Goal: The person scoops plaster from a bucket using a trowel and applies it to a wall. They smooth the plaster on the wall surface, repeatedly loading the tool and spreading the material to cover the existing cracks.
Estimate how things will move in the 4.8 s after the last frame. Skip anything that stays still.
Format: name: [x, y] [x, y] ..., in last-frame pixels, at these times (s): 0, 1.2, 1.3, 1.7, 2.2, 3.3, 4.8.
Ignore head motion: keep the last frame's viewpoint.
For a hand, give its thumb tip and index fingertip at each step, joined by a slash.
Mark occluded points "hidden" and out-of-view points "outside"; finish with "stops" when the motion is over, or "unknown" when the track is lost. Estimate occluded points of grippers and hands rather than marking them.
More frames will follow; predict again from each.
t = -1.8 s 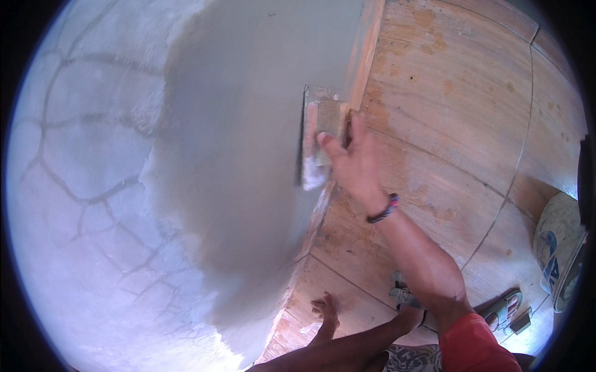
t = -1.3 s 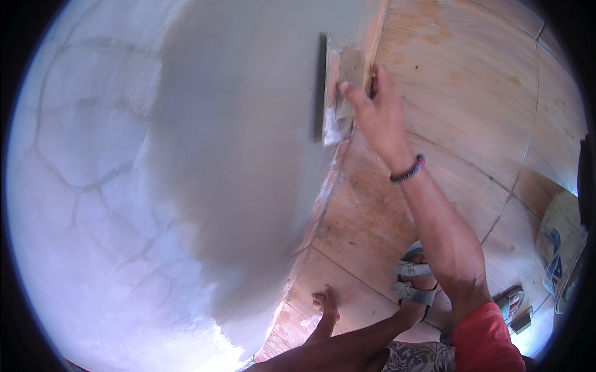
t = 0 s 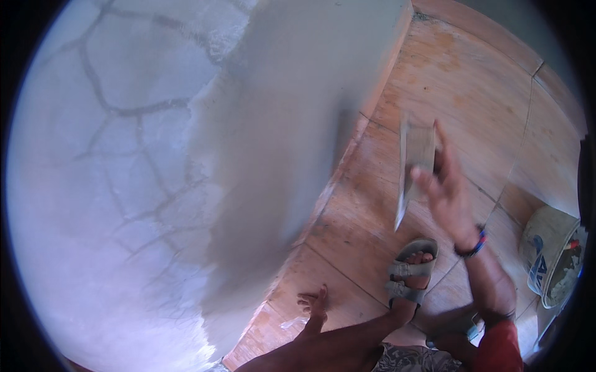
rectangular plastering trowel: [415, 166] hidden hidden hidden hidden [364, 147] [378, 99]
right hand: [414, 169]/[430, 130] [564, 236]/[566, 228] [562, 237]/[563, 229] [563, 254]/[565, 244] [557, 272]/[561, 259] [380, 144]/[377, 128] [398, 90]/[389, 76]

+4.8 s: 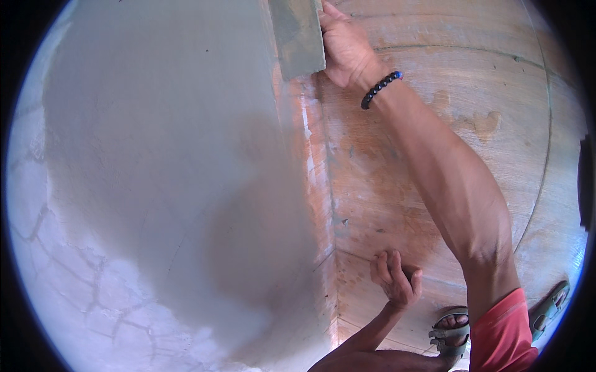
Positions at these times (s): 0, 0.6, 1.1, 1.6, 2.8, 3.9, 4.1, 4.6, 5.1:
rectangular plastering trowel: [298, 33] [289, 42] [309, 102] outside [292, 35] [344, 109] [321, 96] [313, 167] [312, 131]
right hand: [307, 3]/[291, 0] [300, 23]/[287, 20] [329, 80]/[319, 64] outside [302, 16]/[289, 12] [352, 112]/[347, 86] [333, 89]/[327, 68] [329, 159]/[329, 126] [326, 125]/[318, 100]

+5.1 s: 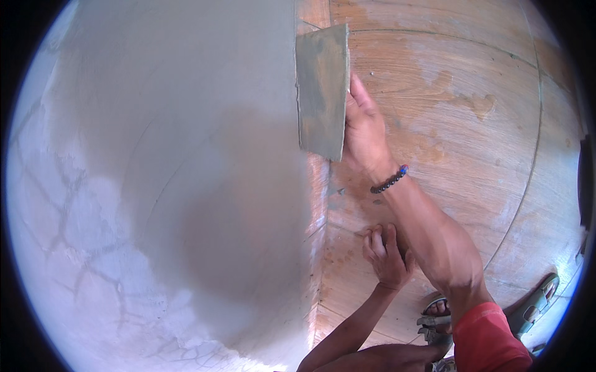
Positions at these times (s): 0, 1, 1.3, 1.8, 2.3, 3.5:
rectangular plastering trowel: [322, 91] [297, 80] [256, 218] [247, 190] [193, 118] [336, 74]
right hand: [339, 84]/[330, 65] [286, 83]/[306, 62] [273, 247]/[276, 202] [254, 215]/[255, 174] [199, 146]/[201, 90] [351, 58]/[338, 44]

